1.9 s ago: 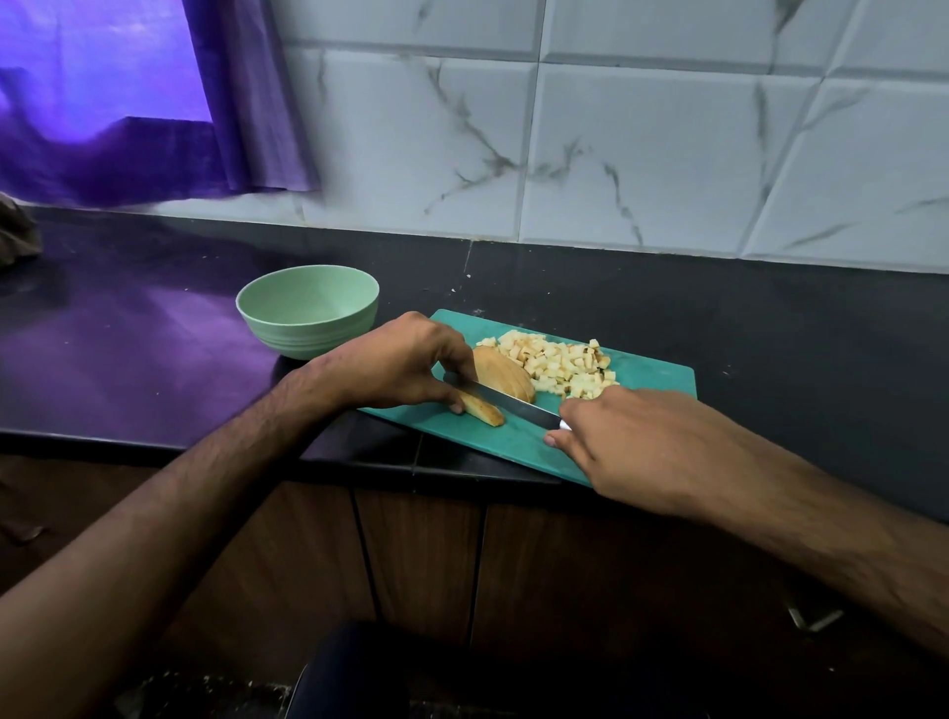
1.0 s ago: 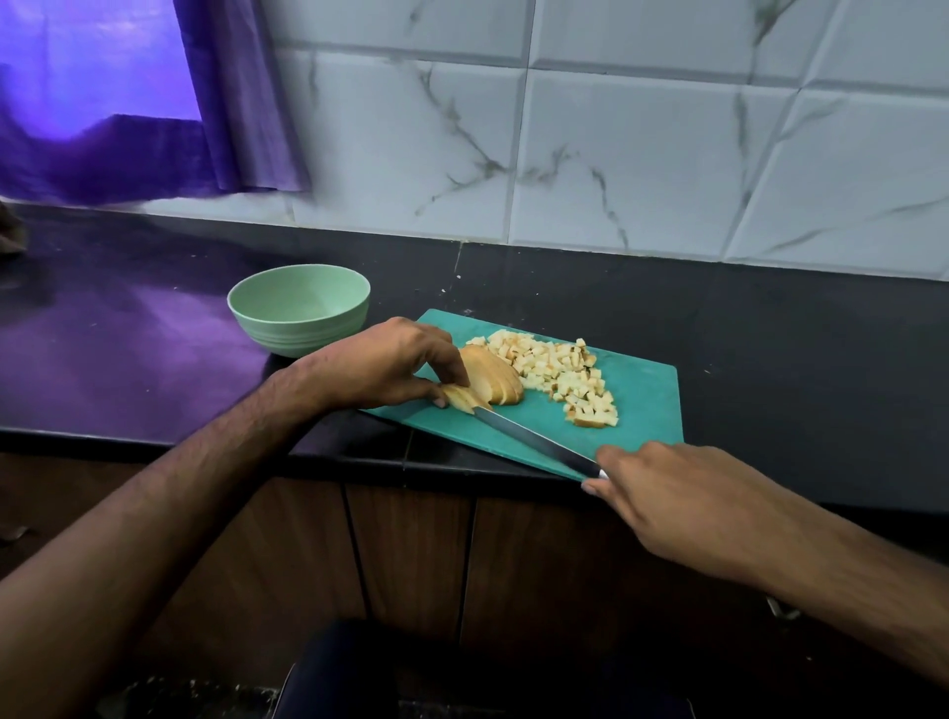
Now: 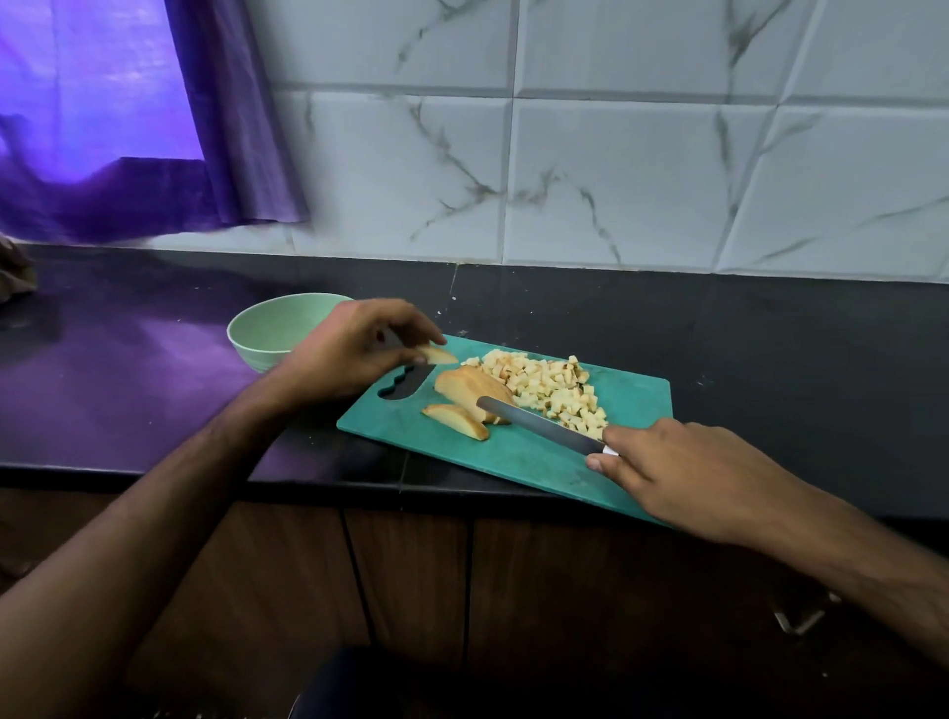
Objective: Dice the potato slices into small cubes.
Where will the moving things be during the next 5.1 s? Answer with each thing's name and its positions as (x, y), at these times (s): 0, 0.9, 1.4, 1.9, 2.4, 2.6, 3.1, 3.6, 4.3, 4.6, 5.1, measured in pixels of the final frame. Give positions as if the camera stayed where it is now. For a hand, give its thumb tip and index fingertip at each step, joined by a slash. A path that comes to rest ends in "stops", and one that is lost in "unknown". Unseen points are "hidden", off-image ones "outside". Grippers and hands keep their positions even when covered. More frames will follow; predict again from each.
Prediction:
long kitchen knife: (578, 442) (546, 431) (524, 433) (520, 428) (482, 427) (502, 437) (580, 473) (561, 466) (542, 435) (536, 435) (498, 420)
thin potato wedge: (434, 354) (514, 381) stops
thin potato wedge: hidden hidden hidden hidden hidden hidden (436, 415) (492, 356) (499, 376) stops
left hand: (422, 361)/(439, 339) (452, 420)/(449, 406) (453, 430)/(456, 397) (451, 429)/(458, 405) (449, 431)/(457, 410) (451, 431)/(457, 409) (428, 415)/(459, 406) (480, 353)/(494, 343) (456, 431)/(461, 402) (459, 430)/(457, 409) (463, 435)/(463, 410)
right hand: (580, 454)/(604, 463) (544, 442)/(572, 454) (525, 443)/(547, 452) (518, 440)/(550, 451) (473, 437)/(503, 441) (498, 448)/(528, 458) (580, 490)/(605, 492) (562, 475)/(593, 480) (543, 445)/(569, 455) (534, 449)/(566, 462) (492, 430)/(538, 449)

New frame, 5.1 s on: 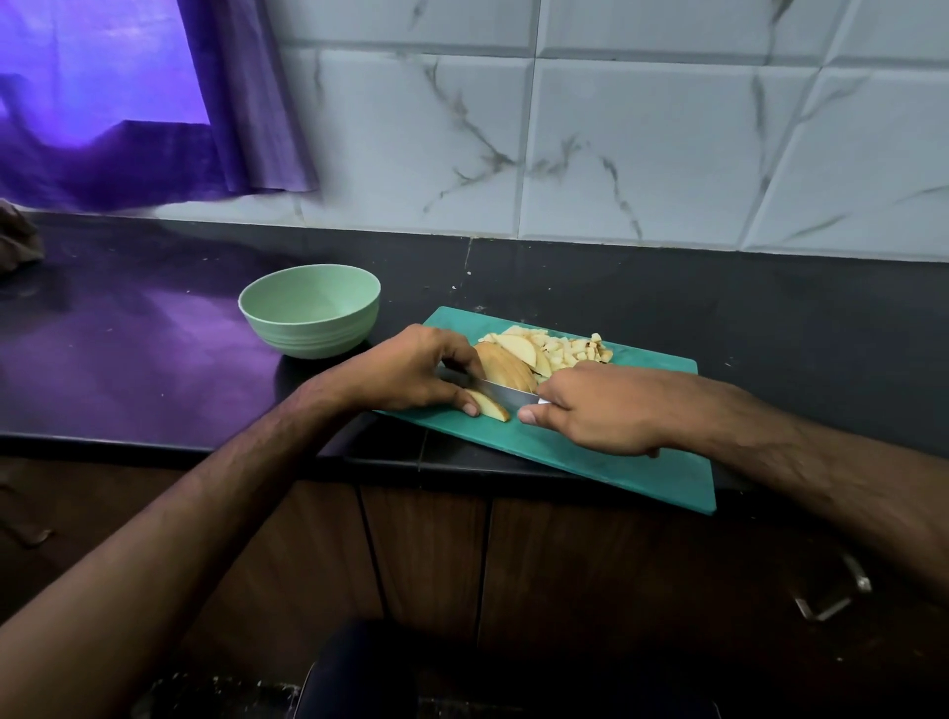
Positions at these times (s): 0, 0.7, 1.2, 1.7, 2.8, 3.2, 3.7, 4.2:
long kitchen knife: (522, 399) (620, 451) (615, 451) (601, 434) (571, 417) (557, 421) (548, 424) (541, 434)
thin potato wedge: hidden hidden (481, 387) (521, 348) stops
left hand: (483, 413)/(482, 388) (476, 405)/(482, 390) (465, 380)/(467, 368) (496, 338)/(505, 331) (472, 402)/(477, 388) (478, 408)/(481, 392) (480, 408)/(483, 381) (475, 409)/(478, 401)
right hand: (515, 409)/(563, 429) (625, 469)/(660, 488) (615, 466)/(646, 475) (601, 446)/(642, 455) (571, 430)/(604, 435) (553, 434)/(592, 451) (541, 438)/(586, 468) (534, 450)/(575, 461)

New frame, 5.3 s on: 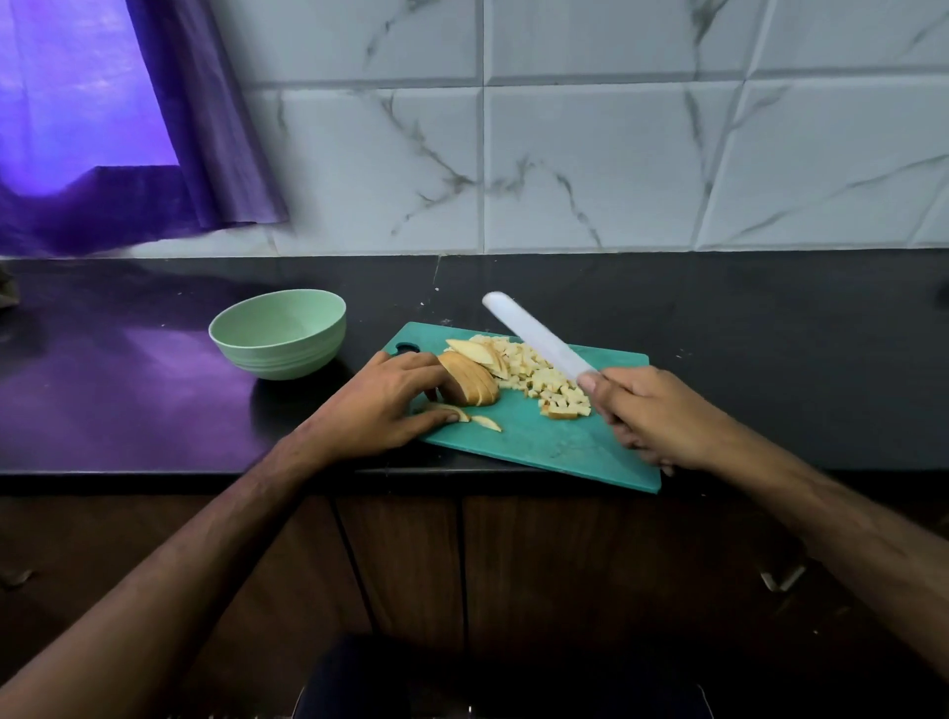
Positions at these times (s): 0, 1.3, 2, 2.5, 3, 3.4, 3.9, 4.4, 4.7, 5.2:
long kitchen knife: (568, 360) (578, 321) (582, 308) (574, 363) (631, 421) (619, 392) (626, 392) (623, 421) (619, 428) (622, 434)
teal cutting board: (509, 402) (495, 394) (490, 390) stops
potato strip with peel: (485, 422) (466, 413) (500, 411) (524, 409) (529, 412) (529, 412) (529, 412) (535, 413) (539, 415) (547, 417)
left hand: (459, 415)/(459, 403) (467, 412)/(460, 403) (543, 399)/(525, 396) (506, 405)/(510, 390) (507, 405)/(510, 394) (512, 402)/(519, 391) (502, 386)/(509, 368) (524, 404)/(524, 394) (524, 407)/(526, 395) (534, 413)/(537, 399)
right hand: (579, 374)/(610, 419) (586, 330)/(589, 376) (588, 320)/(592, 362) (583, 373)/(613, 407) (640, 428)/(681, 455) (625, 391)/(665, 418) (634, 396)/(679, 422) (629, 426)/(666, 448) (623, 436)/(657, 449) (623, 443)/(659, 452)

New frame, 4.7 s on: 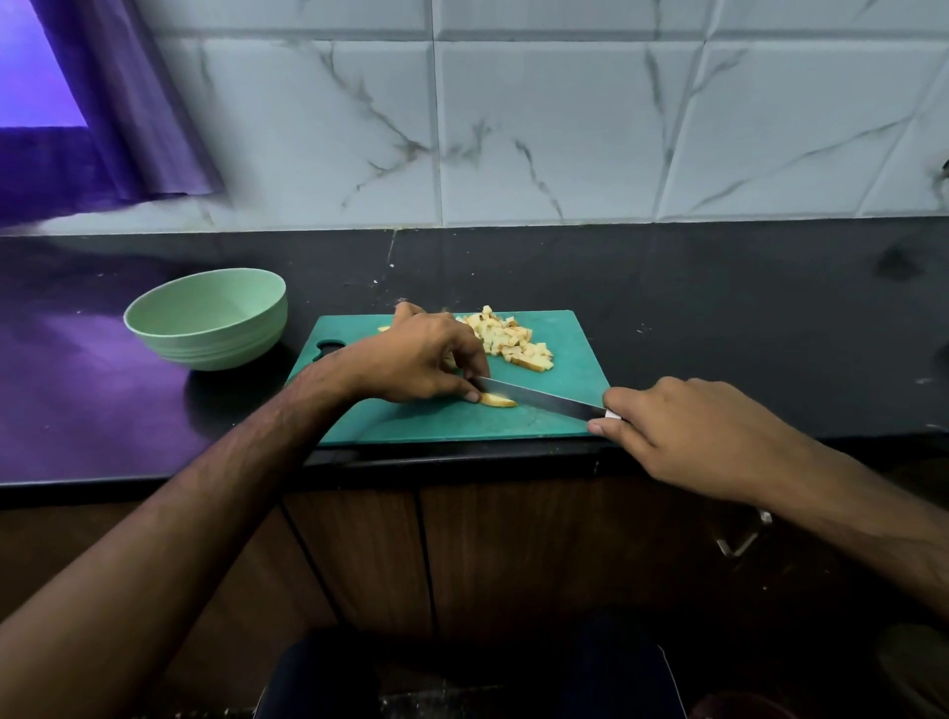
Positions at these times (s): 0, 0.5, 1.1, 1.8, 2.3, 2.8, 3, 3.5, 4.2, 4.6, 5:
long kitchen knife: (578, 409) (582, 416) (553, 411) (622, 415) (599, 426) (609, 413) (601, 405) (575, 415) (569, 417) (558, 402) (545, 416)
potato strip with peel: (497, 399) (506, 400) (505, 402) (504, 386) (499, 380) (495, 378) (496, 381) (497, 385) (491, 388) stops
thin potato strip: hidden hidden hidden hidden (518, 376) (549, 374) stops
left hand: (482, 390)/(483, 377) (493, 396)/(495, 382) (491, 391)/(491, 384) (500, 377)/(474, 370) (478, 380)/(468, 376) (484, 385)/(474, 377) (477, 388)/(464, 385) (479, 394)/(487, 383) (478, 396)/(475, 391) stops
right hand: (583, 418)/(617, 430) (582, 425)/(619, 432) (545, 422)/(582, 429) (628, 422)/(673, 437) (602, 434)/(656, 459) (609, 420)/(649, 440) (600, 411)/(639, 440) (568, 424)/(594, 441) (564, 423)/(599, 446) (551, 412)/(580, 430) (538, 424)/(569, 444)

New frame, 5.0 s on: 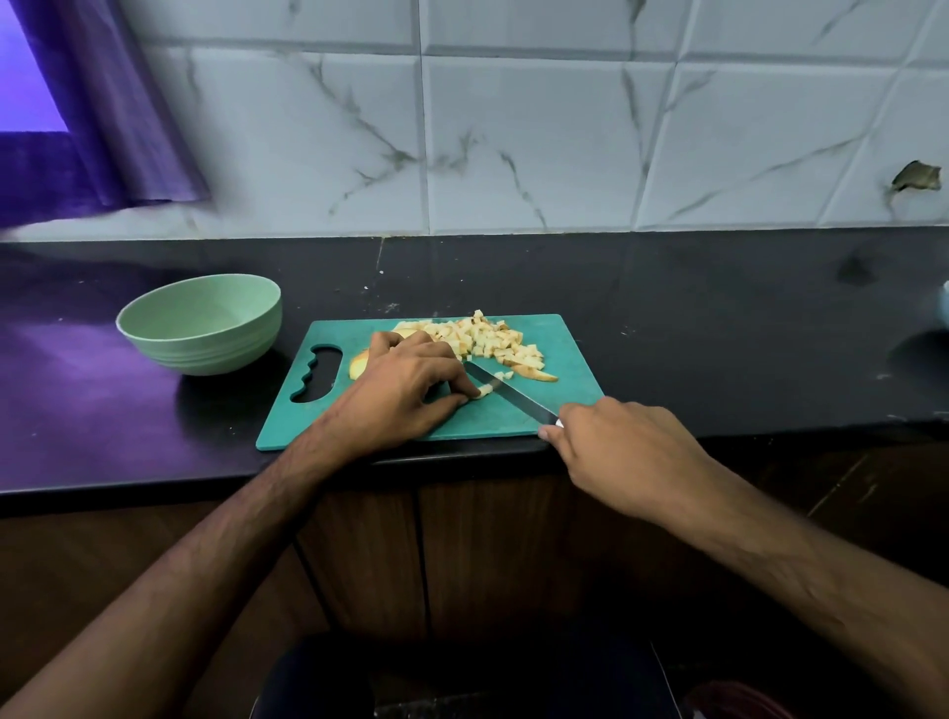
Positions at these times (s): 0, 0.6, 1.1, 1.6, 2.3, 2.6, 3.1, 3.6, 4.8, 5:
long kitchen knife: (540, 412) (540, 406) (532, 416) (524, 421) (598, 290) (596, 297) (596, 295) (594, 299) (573, 415) (586, 406)
thin potato strip: (535, 374) (535, 374) (535, 374) (535, 374) (535, 374) (535, 374) (541, 378) (505, 390) (487, 389) (490, 384)
left hand: (469, 394)/(474, 389) (468, 396)/(471, 390) (467, 394)/(466, 387) (468, 396)/(456, 377) (499, 390)/(515, 374) (504, 362)/(495, 365) (540, 372)/(536, 368) (500, 397)/(509, 367) (482, 391)/(493, 381) (479, 391)/(484, 384)
right hand: (534, 420)/(563, 439) (533, 412)/(561, 430) (525, 420)/(553, 441) (517, 427)/(550, 446) (603, 306)/(606, 349) (600, 312)/(602, 354) (600, 311)/(601, 352) (597, 313)/(599, 355) (571, 424)/(609, 435) (583, 415)/(626, 442)

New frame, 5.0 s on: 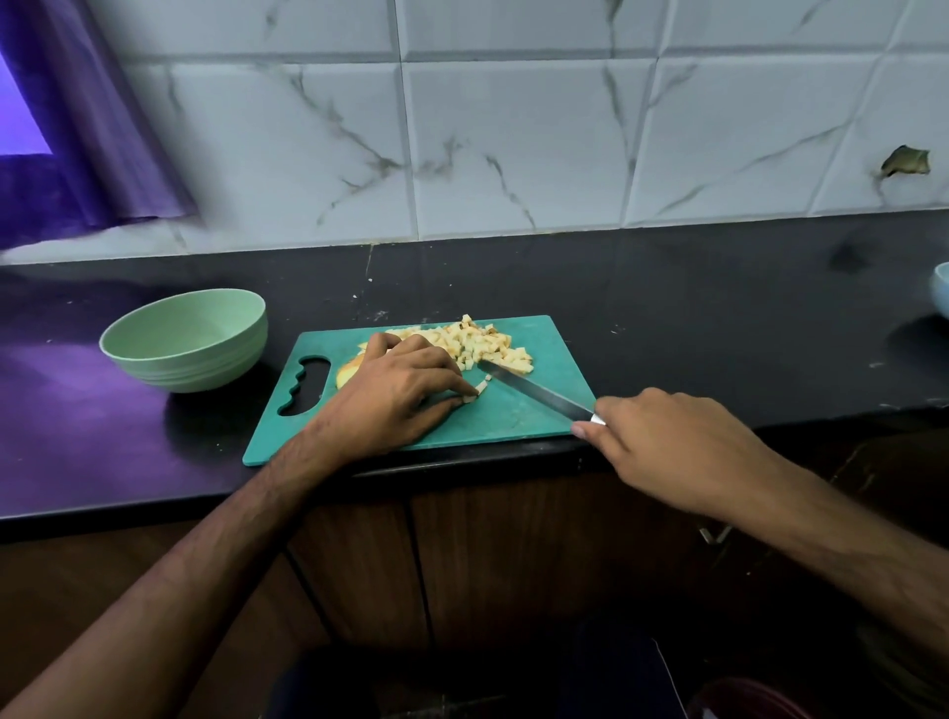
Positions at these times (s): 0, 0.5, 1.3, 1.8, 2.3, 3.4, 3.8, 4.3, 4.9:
long kitchen knife: (572, 409) (564, 406) (552, 436) (545, 431) (547, 437) (544, 408) (528, 419) (558, 415) (592, 401)
potato slice: hidden hidden hidden hidden hidden (382, 402) (386, 404) (458, 406) (466, 391)
left hand: (465, 397)/(472, 390) (461, 392)/(466, 389) (461, 397)/(464, 391) (460, 400)/(461, 393) (461, 401)/(457, 396) (342, 372)/(372, 355) (370, 407)/(366, 400) (449, 407)/(446, 402) (451, 398)/(468, 390)
right hand: (570, 418)/(614, 444) (564, 411)/(608, 433) (547, 447)/(583, 466) (544, 444)/(591, 470) (544, 447)/(585, 470) (542, 414)/(579, 434) (525, 425)/(576, 452) (559, 418)/(606, 440) (593, 405)/(637, 430)

